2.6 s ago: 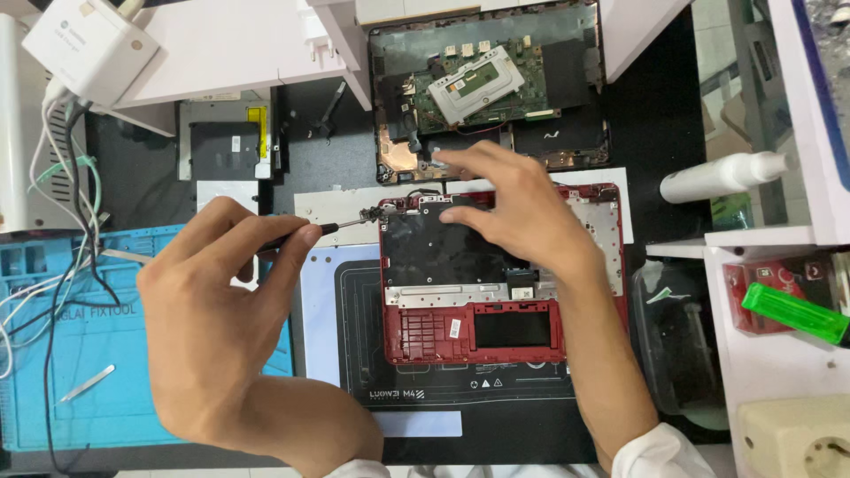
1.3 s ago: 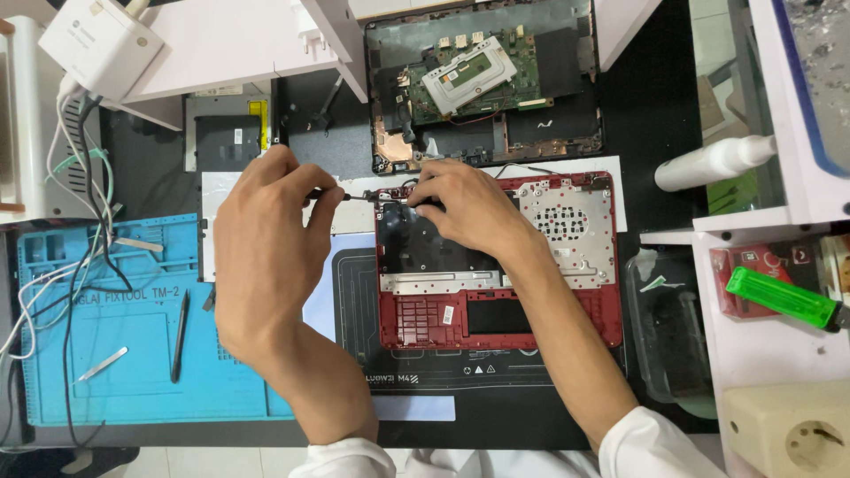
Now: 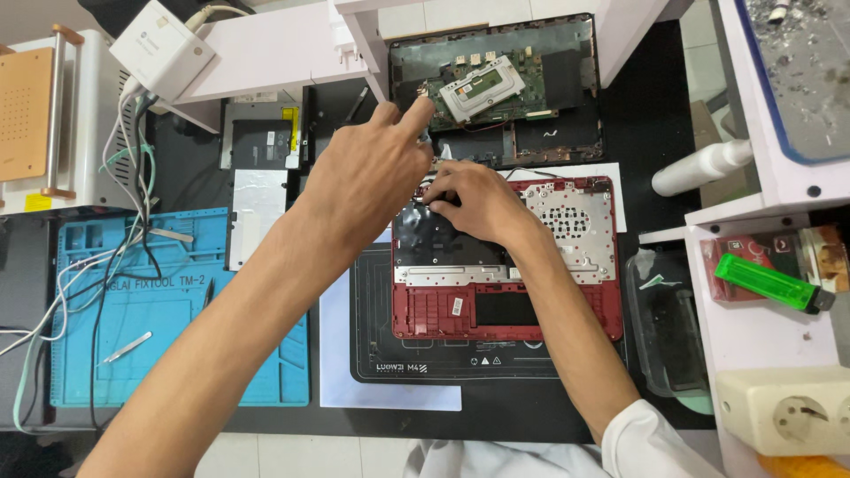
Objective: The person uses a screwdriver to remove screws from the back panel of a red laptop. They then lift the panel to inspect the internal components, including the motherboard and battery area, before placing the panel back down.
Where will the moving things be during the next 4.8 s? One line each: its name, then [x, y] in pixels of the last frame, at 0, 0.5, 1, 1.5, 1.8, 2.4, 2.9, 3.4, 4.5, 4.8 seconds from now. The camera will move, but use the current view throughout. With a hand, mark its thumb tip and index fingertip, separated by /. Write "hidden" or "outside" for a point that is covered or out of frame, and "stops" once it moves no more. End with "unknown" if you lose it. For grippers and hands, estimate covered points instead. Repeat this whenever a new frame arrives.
black-handled screwdriver: hidden hidden hidden hidden hidden [358, 169] [251, 221] [267, 228] [261, 230] [256, 235]
left hand: [391, 171]/[391, 170] [388, 176]/[402, 159] [365, 176]/[372, 139] [370, 180]/[373, 167] [371, 181]/[381, 170] [344, 169]/[341, 163] [237, 225]/[231, 221] [252, 230]/[249, 229] [249, 230]/[246, 229] [243, 237]/[240, 237]
right hand: [433, 208]/[428, 198] [433, 206]/[430, 195] [433, 205]/[430, 195] [435, 206]/[431, 197] [434, 208]/[433, 200] [419, 201]/[425, 191] [367, 220]/[373, 212] [358, 223]/[355, 212] [358, 218]/[360, 215] [349, 231]/[351, 217]

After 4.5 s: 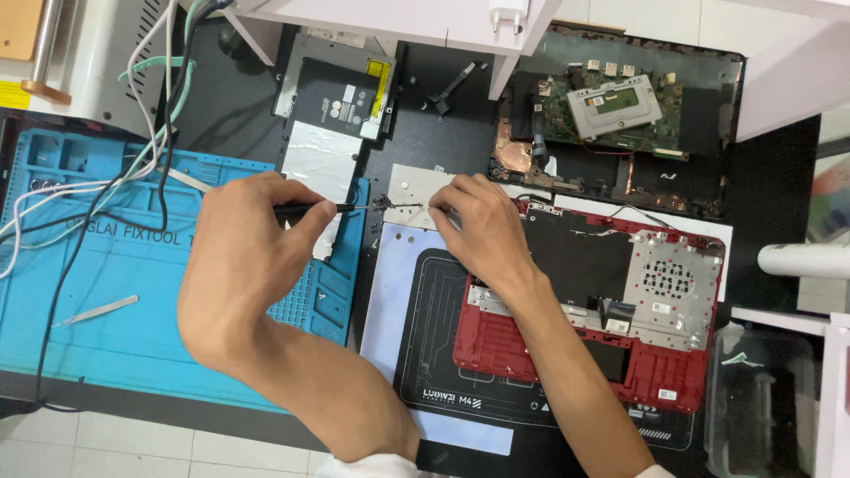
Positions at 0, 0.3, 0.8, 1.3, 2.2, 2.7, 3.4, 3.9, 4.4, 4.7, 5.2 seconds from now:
black-handled screwdriver: [340, 208] [333, 214] [322, 214] [404, 220] [524, 222] [477, 189] [473, 204] [483, 193] [534, 186] [538, 173] [532, 184]
left hand: [328, 207]/[318, 202] [320, 214]/[308, 210] [308, 217]/[297, 207] [370, 226]/[367, 213] [485, 222]/[488, 198] [451, 201]/[451, 169] [469, 206]/[451, 199] [477, 197]/[464, 185] [516, 191]/[527, 180] [507, 183]/[525, 166] [492, 192]/[518, 178]
right hand: [434, 212]/[437, 209] [421, 225]/[427, 210] [422, 210]/[420, 199] [541, 232]/[551, 218] [632, 230]/[650, 214] [583, 208]/[603, 149] [530, 224]/[528, 205] [529, 222]/[529, 205] [528, 224]/[530, 208] [527, 225]/[523, 203] [517, 248]/[497, 222]

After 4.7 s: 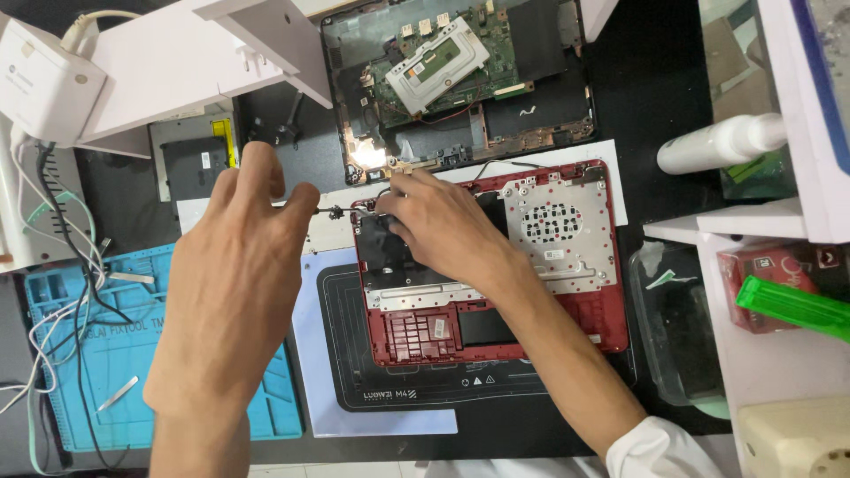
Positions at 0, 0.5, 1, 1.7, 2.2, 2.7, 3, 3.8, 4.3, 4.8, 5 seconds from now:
black-handled screwdriver: [316, 210] [321, 219] [232, 268] [211, 288] [211, 287] [208, 282] [198, 292] [254, 262] [279, 254] [294, 251] [289, 247]
left hand: [280, 234]/[298, 209] [279, 244]/[301, 221] [213, 274]/[207, 259] [195, 293]/[193, 284] [194, 289]/[192, 285] [189, 283]/[187, 280] [179, 295]/[178, 289] [232, 263]/[227, 257] [258, 256]/[248, 248] [276, 251]/[264, 249] [272, 246]/[259, 244]
right hand: [399, 232]/[388, 213] [405, 254]/[378, 236] [357, 259]/[356, 241] [349, 262]/[351, 253] [328, 244]/[325, 240] [327, 252]/[325, 246] [324, 262]/[310, 236] [407, 236]/[410, 220] [430, 226]/[439, 207] [410, 235]/[417, 215] [401, 233]/[409, 214]

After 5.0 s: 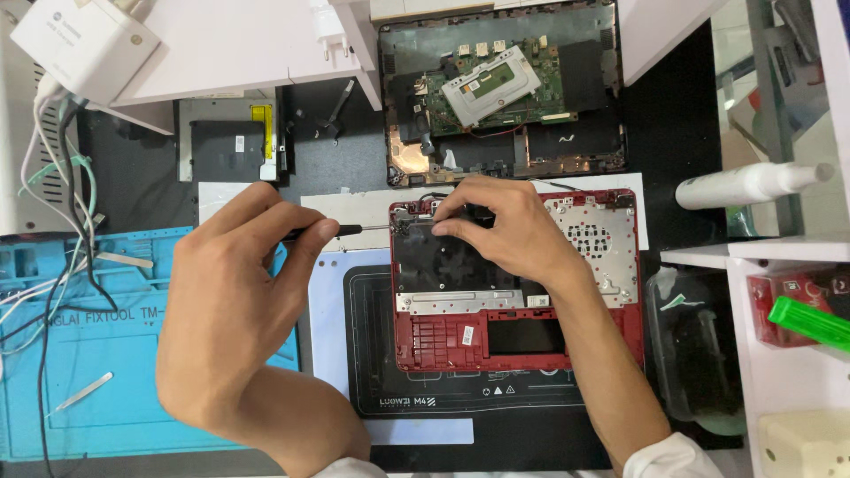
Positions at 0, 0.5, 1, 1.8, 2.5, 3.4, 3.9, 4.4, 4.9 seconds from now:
black-handled screwdriver: [345, 230] [331, 232] [346, 255] [355, 253] [354, 222] [390, 211] [415, 212] [388, 208] [359, 203]
left hand: [330, 226]/[316, 224] [301, 233]/[292, 226] [314, 255]/[307, 247] [329, 253]/[319, 242] [346, 217]/[334, 218] [396, 220]/[357, 212] [414, 224]/[374, 203] [393, 230]/[392, 217] [384, 206]/[377, 201]
right hand: [438, 230]/[446, 213] [468, 231]/[482, 211] [478, 244]/[503, 223] [473, 244]/[495, 225] [448, 242]/[443, 186] [448, 239]/[447, 197] [447, 235]/[446, 194] [445, 232]/[445, 196] [452, 235]/[445, 198]

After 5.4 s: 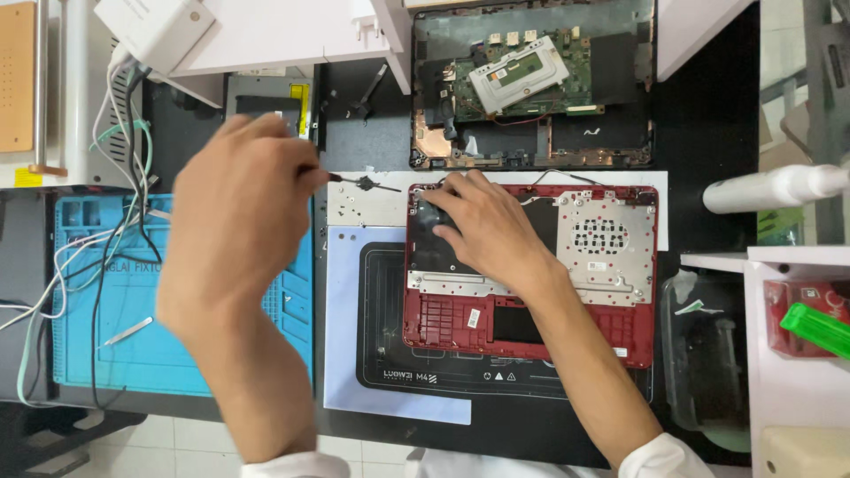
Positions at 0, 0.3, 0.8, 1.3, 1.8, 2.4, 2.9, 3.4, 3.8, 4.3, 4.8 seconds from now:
black-handled screwdriver: [332, 177] [246, 237] [244, 233] [267, 224] [309, 227] [321, 230] [344, 227] [338, 209] [343, 207] [359, 211] [404, 205]
left hand: [316, 172]/[310, 171] [228, 235]/[219, 230] [226, 231]/[218, 228] [254, 221]/[247, 218] [286, 230]/[282, 217] [301, 228]/[295, 219] [330, 236]/[330, 226] [329, 209]/[321, 205] [333, 206]/[324, 206] [353, 215]/[348, 213] [362, 252]/[382, 215]
right hand: [437, 232]/[427, 194] [427, 242]/[418, 206] [427, 242]/[422, 208] [427, 244]/[423, 207] [418, 230]/[416, 203] [434, 228]/[440, 214] [428, 234]/[436, 217] [436, 241]/[434, 195] [434, 240]/[436, 196] [433, 235]/[435, 194] [440, 233]/[437, 196]

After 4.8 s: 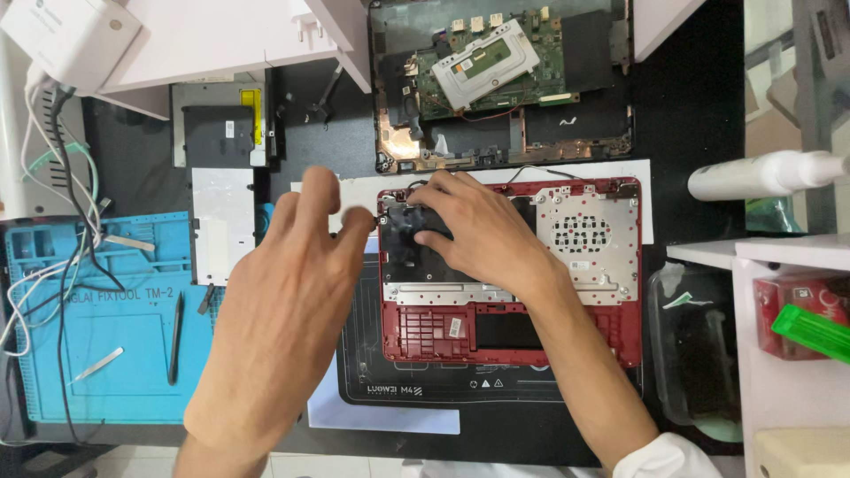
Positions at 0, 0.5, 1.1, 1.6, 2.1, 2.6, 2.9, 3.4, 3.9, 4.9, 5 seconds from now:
black-handled screwdriver: [373, 220] [372, 219] [364, 219] [289, 244] [355, 307] [363, 313] [363, 313] [363, 313] [363, 313] hidden hidden
silver-framed green touchpad module: [485, 62] [485, 62] [485, 62] [485, 62] [485, 62] [485, 62] [485, 62] [485, 62] [485, 62] [463, 127] [451, 250]
left hand: [328, 276]/[349, 234] [322, 260]/[333, 240] [321, 245]/[314, 248] [278, 256]/[262, 271] [359, 322]/[351, 335] [509, 402]/[498, 370] [503, 396]/[495, 378] [502, 393]/[491, 377] [504, 403]/[485, 371] [434, 137]/[421, 127] [406, 238]/[406, 232]
right hand: [420, 241]/[415, 201] [422, 237]/[417, 198] [420, 236]/[417, 198] [452, 219]/[447, 191] [514, 315]/[535, 314] [531, 395]/[539, 367] [534, 390]/[549, 372] [530, 379]/[550, 362] [531, 383]/[549, 364] [539, 376]/[553, 356] [537, 374]/[552, 356]

